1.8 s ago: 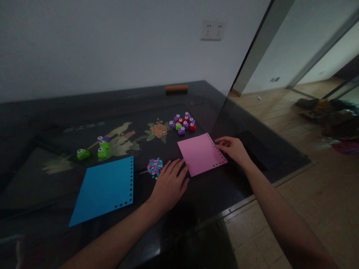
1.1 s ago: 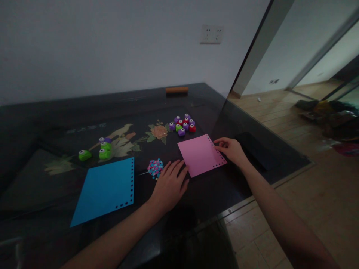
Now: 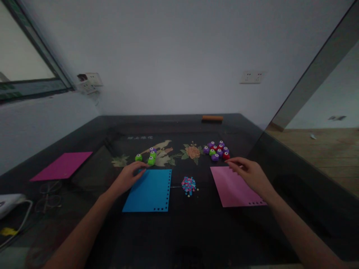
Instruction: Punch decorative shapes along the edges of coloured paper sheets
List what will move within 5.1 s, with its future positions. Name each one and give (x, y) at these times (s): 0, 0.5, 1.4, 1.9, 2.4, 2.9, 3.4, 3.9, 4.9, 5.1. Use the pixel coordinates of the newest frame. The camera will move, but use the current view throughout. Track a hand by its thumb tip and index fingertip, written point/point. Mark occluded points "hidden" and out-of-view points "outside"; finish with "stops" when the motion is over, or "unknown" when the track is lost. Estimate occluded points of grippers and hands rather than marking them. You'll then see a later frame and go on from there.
blue paper sheet: (150, 190) (150, 190) (151, 188) (150, 184) (163, 164) (195, 164) (196, 165) (198, 163) stops
left hand: (145, 170)/(149, 167) (149, 178)/(151, 167) (149, 184)/(151, 168) (145, 167)/(141, 154) (154, 171)/(152, 181) (185, 172)/(183, 183) (186, 178)/(185, 188) (148, 155)/(148, 152) (153, 162)/(150, 159) (154, 161)/(152, 156)
right hand: (229, 164)/(226, 163) (166, 176)/(168, 166) (167, 176)/(166, 171) (166, 170)/(171, 174) (179, 154)/(182, 156) (206, 173)/(204, 172) (203, 180)/(200, 174) (203, 176)/(200, 172) stops

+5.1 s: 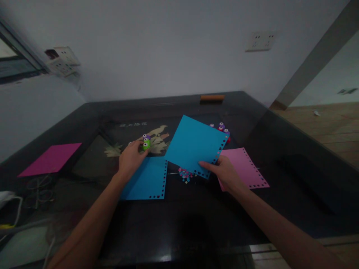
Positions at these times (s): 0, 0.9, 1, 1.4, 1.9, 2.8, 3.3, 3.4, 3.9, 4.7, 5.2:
blue paper sheet: (196, 146) (202, 142) (202, 142) (203, 142) (202, 142) (196, 145) stops
green craft punch: (146, 146) (178, 167) (179, 166) (181, 167) (184, 170) (185, 170) stops
left hand: (148, 149)/(145, 144) (185, 173)/(184, 163) (184, 173)/(185, 161) (183, 169)/(185, 163) (188, 175)/(184, 169) (189, 174)/(185, 174) stops

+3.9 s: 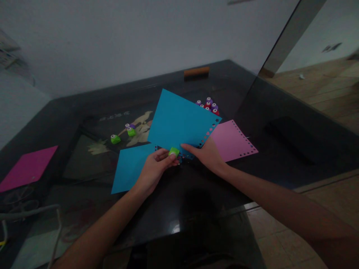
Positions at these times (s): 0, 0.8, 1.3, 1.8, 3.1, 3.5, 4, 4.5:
right hand: (182, 143)/(183, 137) (181, 144)/(183, 141) (181, 145)/(183, 141) (181, 146)/(183, 142) (180, 146)/(181, 137) (181, 146)/(181, 138) (180, 146)/(181, 137) (181, 147)/(181, 144)

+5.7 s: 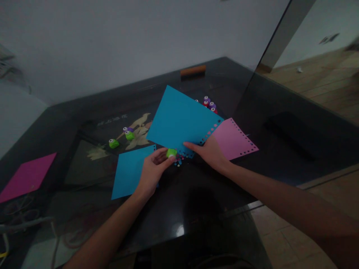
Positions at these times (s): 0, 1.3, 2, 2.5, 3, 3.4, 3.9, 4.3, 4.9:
blue paper sheet: (183, 122) (193, 113) (241, 83) (247, 98) (254, 94) (249, 97) (248, 98) (247, 98) (236, 106)
green craft punch: (172, 153) (167, 154) (168, 151) (165, 148) (185, 113) (185, 116) (183, 108) (187, 108) (190, 106)
left hand: (175, 156)/(170, 149) (171, 160)/(170, 144) (166, 150)/(169, 144) (171, 151)/(167, 141) (189, 116)/(188, 116) (187, 118)/(188, 114) (183, 112)/(185, 107) (187, 110)/(188, 105) (190, 108)/(191, 105)
right hand: (184, 142)/(184, 136) (194, 130)/(191, 126) (240, 98)/(240, 95) (249, 110)/(250, 106) (260, 104)/(257, 102) (258, 105)/(254, 103) (259, 105)/(253, 103) (258, 105)/(253, 104) (249, 111)/(244, 111)

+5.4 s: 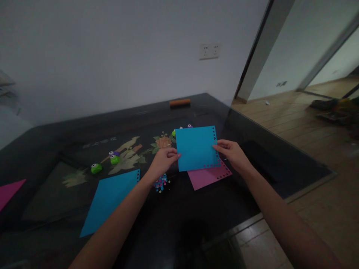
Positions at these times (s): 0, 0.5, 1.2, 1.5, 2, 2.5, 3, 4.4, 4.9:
blue paper sheet: (197, 148) (205, 156) (205, 162) (205, 163) stops
left hand: (181, 155)/(179, 158) (182, 157)/(182, 163) (194, 179)/(192, 162) (194, 183)/(192, 164) stops
right hand: (212, 146)/(211, 145) (215, 149)/(216, 145) (214, 153)/(213, 147) (213, 154)/(213, 147) (213, 154)/(212, 148) (215, 150)/(214, 147) (215, 151)/(213, 147) (216, 149)/(216, 147) (214, 143)/(213, 142)

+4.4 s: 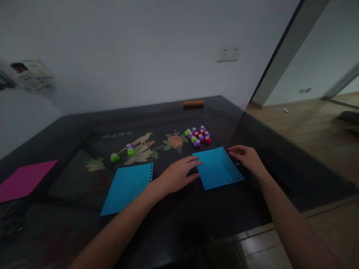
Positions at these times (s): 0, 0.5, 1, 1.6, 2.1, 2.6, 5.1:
blue paper sheet: (128, 188) (128, 188) (128, 188) (128, 188) (131, 183) (131, 182) (130, 163)
left hand: (199, 175)/(205, 164) (121, 165)/(126, 162) (124, 173)/(128, 161) (130, 181)/(129, 162) (132, 181)/(131, 163) (131, 178)/(128, 162) (140, 177)/(147, 185)
right hand: (229, 153)/(228, 150) (228, 146)/(227, 145) (168, 153)/(165, 153) (145, 179)/(146, 161) (148, 175)/(146, 160) (150, 166)/(154, 166) unknown

